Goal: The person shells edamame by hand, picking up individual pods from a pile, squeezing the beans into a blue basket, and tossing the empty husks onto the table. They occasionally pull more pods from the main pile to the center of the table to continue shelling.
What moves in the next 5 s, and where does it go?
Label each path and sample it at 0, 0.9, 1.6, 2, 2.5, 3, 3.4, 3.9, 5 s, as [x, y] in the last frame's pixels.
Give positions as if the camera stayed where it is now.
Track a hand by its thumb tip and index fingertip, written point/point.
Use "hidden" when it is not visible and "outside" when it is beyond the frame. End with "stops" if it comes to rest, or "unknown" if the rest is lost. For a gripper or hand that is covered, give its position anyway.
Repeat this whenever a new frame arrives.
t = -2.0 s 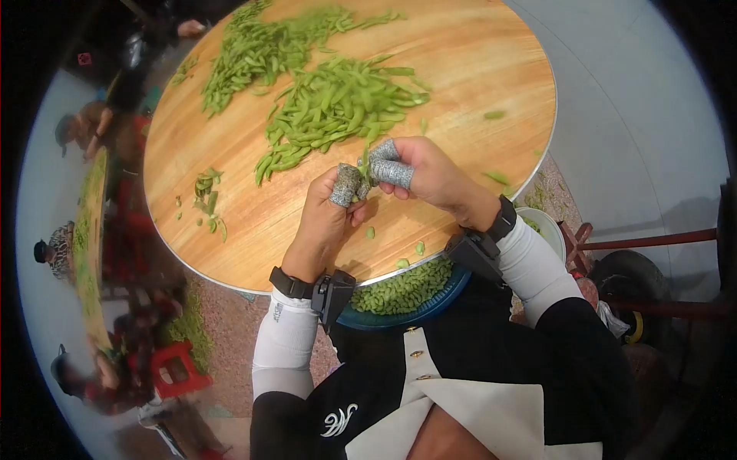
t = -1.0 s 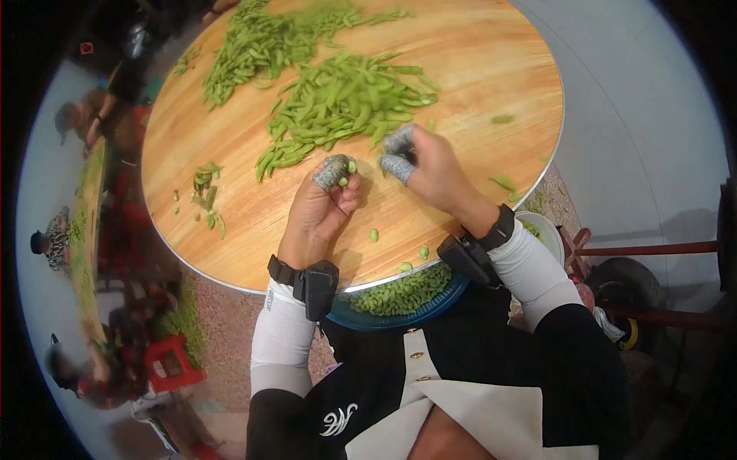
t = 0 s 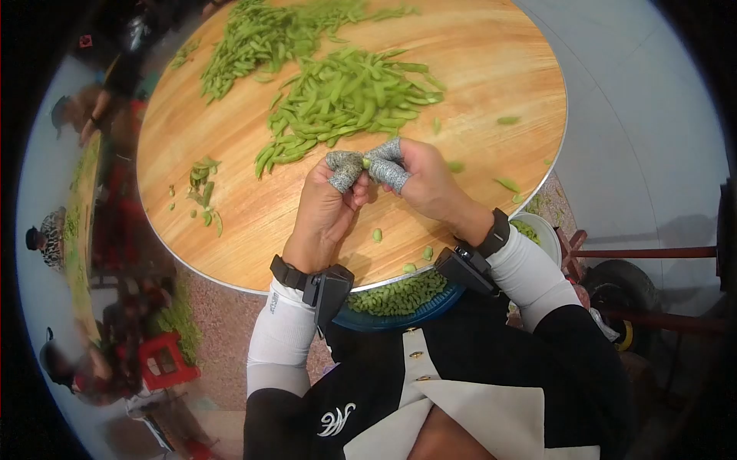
green edamame pod: hidden [395, 146] [395, 146] [395, 146] [395, 146] [393, 157] [460, 198] hidden hidden
small handful of shelled beans: [366, 163] [377, 174] [377, 173] [375, 170] [391, 183] hidden hidden hidden hidden
left hand: [351, 159]/[354, 156] [370, 173]/[369, 166] [366, 169]/[367, 166] [373, 177]/[371, 169] [388, 199]/[387, 189] [374, 196]/[377, 186] [441, 280]/[452, 271] [443, 299]/[451, 290] [312, 144]/[308, 138]
right hand: [374, 166]/[370, 168] [392, 180]/[389, 180] [387, 177]/[383, 175] [391, 173]/[392, 169] [410, 186]/[413, 180] [412, 151]/[404, 144] [478, 189]/[462, 183] [460, 187]/[441, 175] [368, 137]/[364, 146]

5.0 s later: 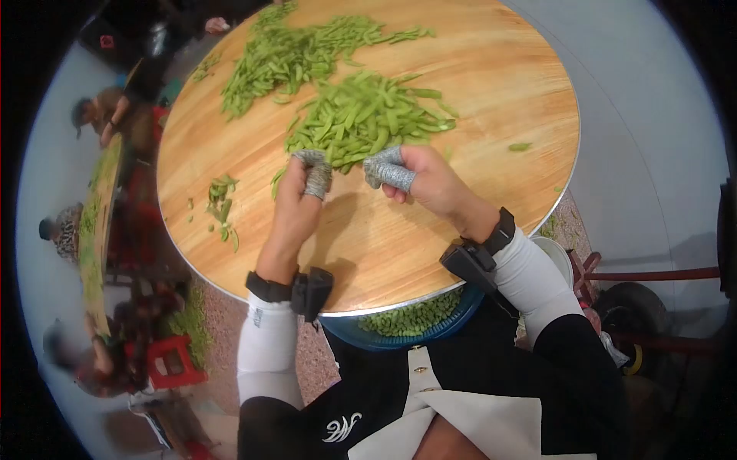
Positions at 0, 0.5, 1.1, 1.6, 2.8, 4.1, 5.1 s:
green edamame pod: hidden [370, 162] [371, 164] [377, 171] [377, 161] [376, 171] [377, 196]
left hand: [325, 173]/[322, 166] [361, 179]/[358, 164] [360, 183]/[360, 166] [367, 185]/[368, 171] [373, 183]/[373, 168] [367, 179]/[366, 180] [363, 187]/[371, 191]
right hand: [378, 169]/[374, 178] [387, 161]/[383, 168] [386, 161]/[382, 167] [387, 167]/[384, 169] [384, 167]/[381, 172] [386, 168]/[383, 172] [394, 179]/[387, 187]

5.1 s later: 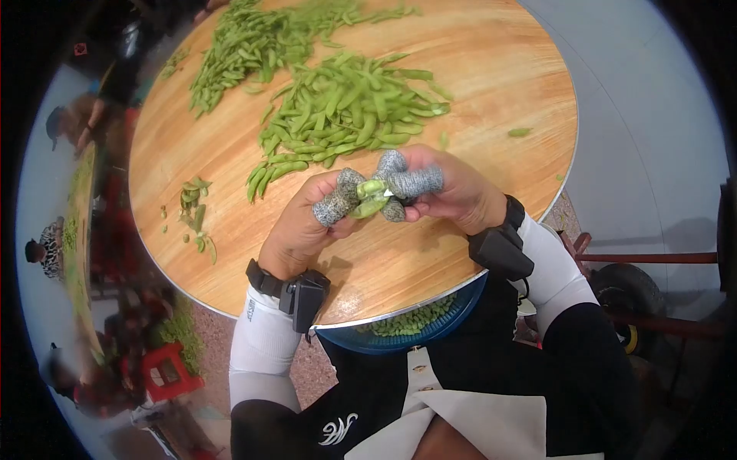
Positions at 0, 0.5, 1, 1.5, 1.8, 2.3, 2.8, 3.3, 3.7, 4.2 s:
green edamame pod: [371, 198] [362, 187] [357, 180] [365, 180] [362, 183] [374, 164] [547, 226] hidden hidden hidden
green edamame pod: hidden hidden hidden hidden hidden hidden hidden hidden [319, 151] [348, 157]
left hand: [354, 188]/[363, 191] [365, 187]/[370, 175] [354, 194]/[357, 176] [362, 185]/[368, 184] [354, 184]/[361, 180] [345, 182]/[353, 171] [403, 332]/[424, 318] [281, 176]/[276, 164] [316, 159]/[318, 148] [341, 163]/[348, 152]
right hand: [390, 177]/[382, 185] [378, 189]/[378, 188] [376, 183]/[375, 179] [377, 177]/[375, 179] [374, 179]/[372, 178] [398, 146]/[391, 152] [578, 192]/[572, 186] [380, 140]/[378, 145] [369, 149]/[357, 147] [363, 159]/[357, 148]

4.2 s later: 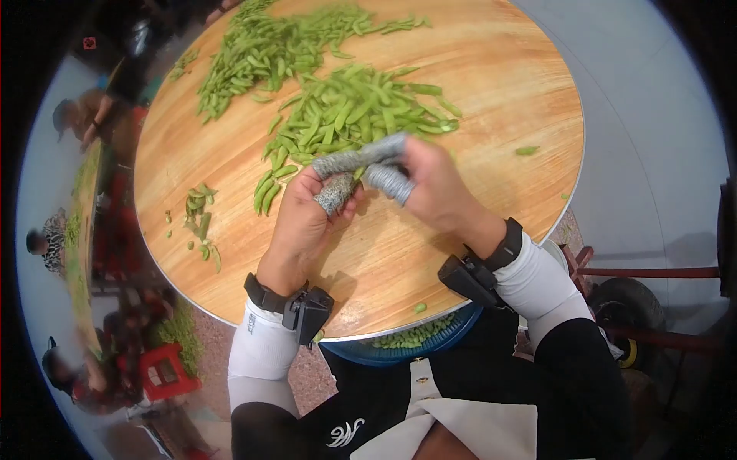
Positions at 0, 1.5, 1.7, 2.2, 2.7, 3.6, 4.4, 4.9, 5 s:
left hand: [350, 182]/[357, 170] [356, 193]/[349, 183] [366, 192]/[364, 188] [334, 175]/[361, 209] [354, 191]/[357, 194] [368, 184]/[368, 180] [372, 191]/[376, 176] [362, 198]/[367, 193] [362, 200]/[367, 194]
right hand: [372, 179]/[366, 167] [374, 177]/[369, 184] [375, 175]/[372, 184] [378, 181]/[378, 193] [376, 202]/[382, 210] [375, 190]/[378, 196] [379, 191]/[380, 196] [382, 187]/[383, 190] [382, 188]/[382, 190]

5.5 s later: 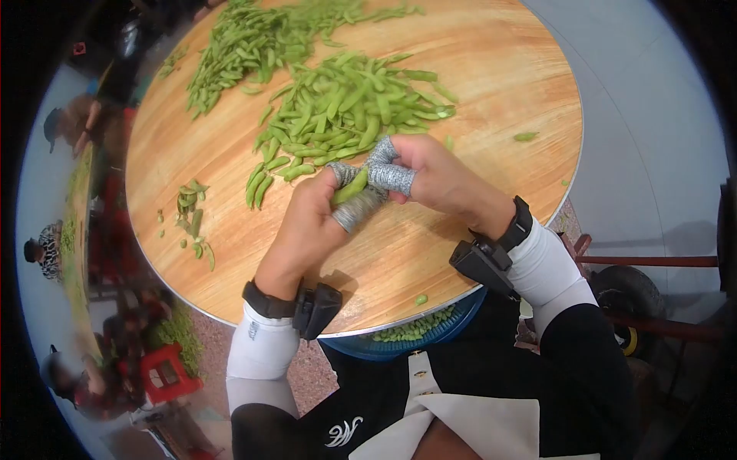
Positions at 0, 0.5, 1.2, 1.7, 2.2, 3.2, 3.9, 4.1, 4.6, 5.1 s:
green edamame pod: [351, 186] [360, 183] [352, 180] [360, 180] [364, 184] [357, 187] [493, 176] [575, 207] hidden hidden
left hand: [366, 196]/[366, 187] [365, 206]/[373, 196] [367, 194]/[367, 181] [354, 179]/[361, 176] [358, 190]/[360, 186] [342, 178]/[345, 176] [332, 215]/[349, 204] [338, 238]/[359, 232] [381, 242]/[388, 223] [361, 282]/[361, 264]
right hand: [374, 178]/[374, 180] [378, 187]/[380, 185] [379, 181]/[380, 172] [381, 186]/[380, 179] [378, 181]/[372, 176] [369, 182]/[364, 182] [521, 170]/[511, 167] [594, 208]/[589, 207] [595, 243]/[594, 241] [586, 213]/[581, 209]

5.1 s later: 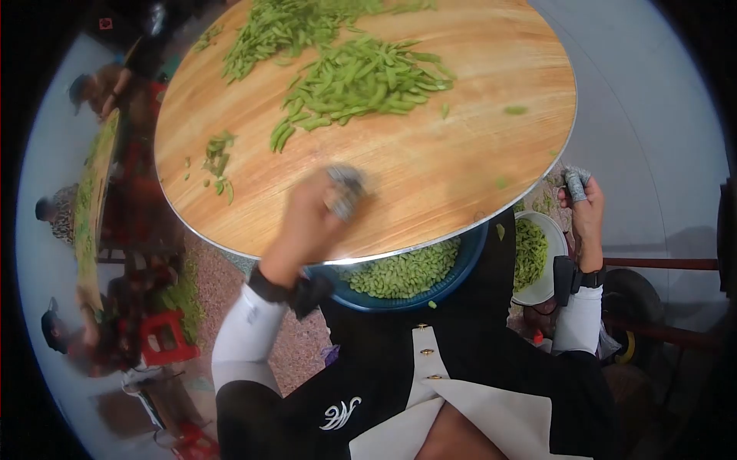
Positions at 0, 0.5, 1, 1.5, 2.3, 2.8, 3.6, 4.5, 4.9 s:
green edamame pod: hidden hidden [353, 110] [356, 115] [362, 106] [359, 110] [359, 119] [365, 127] [358, 112]
left hand: [357, 196]/[358, 180] [314, 126]/[310, 119] [343, 109]/[348, 104] [346, 116]/[351, 110] [361, 123]/[363, 127] [359, 127]/[357, 116] [365, 123]/[363, 127] [355, 118]/[362, 123] [361, 121]/[365, 118]
right hand: [570, 176]/[566, 173] [426, 121]/[422, 122] [366, 112]/[362, 116] [364, 117]/[361, 119] [368, 110]/[365, 112] [366, 114]/[365, 117] [375, 130]/[374, 127] [373, 123]/[372, 125] [369, 119]/[368, 119]

